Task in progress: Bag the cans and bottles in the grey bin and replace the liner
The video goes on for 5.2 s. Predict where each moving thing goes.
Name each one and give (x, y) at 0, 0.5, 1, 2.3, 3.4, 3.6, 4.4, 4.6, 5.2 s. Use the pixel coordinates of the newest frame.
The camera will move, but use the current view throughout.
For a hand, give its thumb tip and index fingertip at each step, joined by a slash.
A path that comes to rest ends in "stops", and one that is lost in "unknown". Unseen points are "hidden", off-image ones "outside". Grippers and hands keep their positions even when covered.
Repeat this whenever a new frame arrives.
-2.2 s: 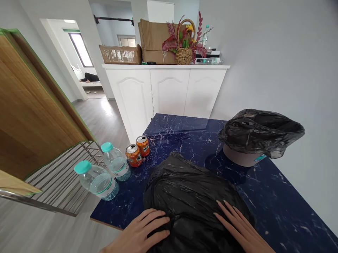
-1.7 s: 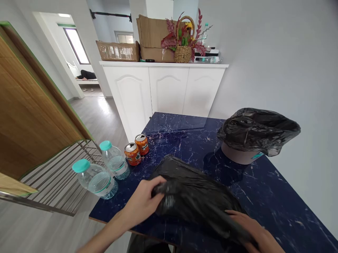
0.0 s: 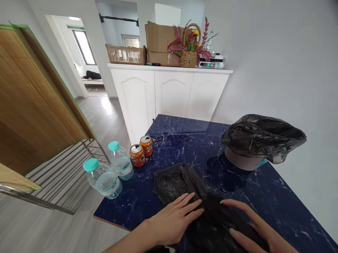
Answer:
flat spare black trash bag: (206, 209) (174, 195) (175, 185) (171, 201) (167, 199) (166, 198) (245, 197) (280, 200) (278, 202)
left hand: (189, 226)/(206, 211) (176, 237)/(179, 226) (180, 215)/(185, 207) (171, 205)/(174, 185) (163, 208)/(168, 187) (149, 198)/(154, 186) (145, 186)/(149, 186) (147, 185)/(150, 185) (150, 185)/(151, 185)
right hand: (233, 227)/(219, 201) (179, 174)/(182, 165) (180, 207)/(174, 189) (171, 195)/(166, 179) (175, 195)/(170, 180) (182, 191)/(183, 184) (264, 193)/(258, 179) (294, 193)/(292, 185) unknown

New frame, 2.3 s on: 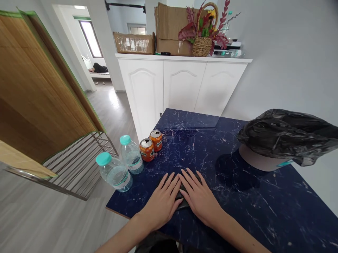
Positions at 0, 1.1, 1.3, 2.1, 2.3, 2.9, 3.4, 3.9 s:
flat spare black trash bag: (183, 197) (179, 195) (178, 194) (266, 199) (308, 205) (303, 207) (300, 208) (328, 209)
left hand: (182, 201)/(185, 181) (175, 203)/(180, 183) (160, 193)/(165, 181) (156, 180)/(160, 180) (158, 180)/(161, 180) (161, 180)/(162, 179) (160, 181)/(162, 180) (159, 183)/(161, 182)
right hand: (182, 190)/(177, 175) (186, 191)/(180, 175) (193, 187)/(194, 180) (289, 195)/(279, 180) (326, 198)/(320, 188) unknown

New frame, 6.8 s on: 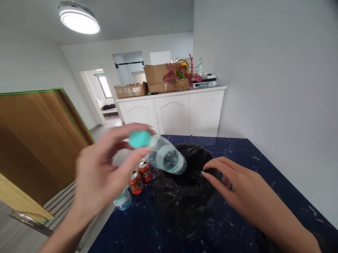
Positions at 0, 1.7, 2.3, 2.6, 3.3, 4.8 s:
orange soda can: (136, 183) (136, 183) (136, 183) (137, 182) (164, 156) hidden
orange soda can: (145, 171) (145, 171) (145, 171) (145, 171) (145, 171) (188, 165)

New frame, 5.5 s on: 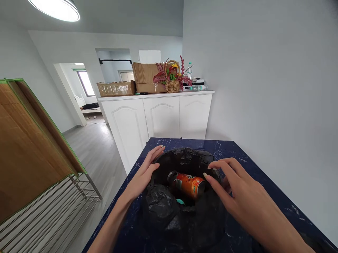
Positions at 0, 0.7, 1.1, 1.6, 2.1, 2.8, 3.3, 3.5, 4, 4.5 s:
black bin liner: (184, 197) (180, 200) (181, 209) (176, 205) (177, 191) (177, 184) (179, 168) (178, 163) (176, 175) (175, 182)
left hand: (160, 162)/(164, 146) (147, 161)/(154, 157) (148, 178)/(150, 184) (133, 180)/(128, 168) (117, 169)/(105, 157) (112, 228)/(128, 195) (146, 152)/(151, 147) (132, 145)/(142, 142) (158, 147)/(159, 157) (171, 179)/(169, 139)
right hand: (208, 176)/(209, 170) (206, 166)/(206, 163) (212, 163)/(211, 155) (216, 180)/(220, 160) (241, 169)/(239, 150) (263, 221)/(256, 219) (211, 162)/(207, 153) (220, 145)/(215, 142) (185, 138)/(188, 144) (154, 158)/(157, 167)

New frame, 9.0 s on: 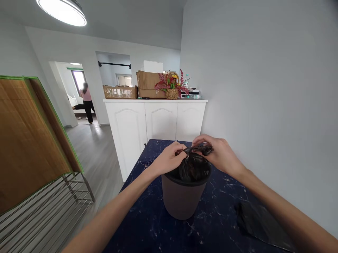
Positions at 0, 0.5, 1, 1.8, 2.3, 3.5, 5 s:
black bin liner: (190, 164) (186, 164) (186, 165) (179, 166) (184, 161) (231, 168) (235, 178)
left hand: (186, 153)/(185, 160) (191, 139)/(194, 147) (190, 142)/(189, 150) (176, 138)/(174, 144) (147, 147)/(150, 148) (137, 200)/(136, 206) (133, 226)/(133, 231)
right hand: (197, 151)/(192, 146) (199, 145)/(190, 148) (200, 152)/(193, 154) (189, 165)/(190, 155) (182, 141)/(196, 148) (223, 156)/(226, 159) (240, 233)/(235, 216)

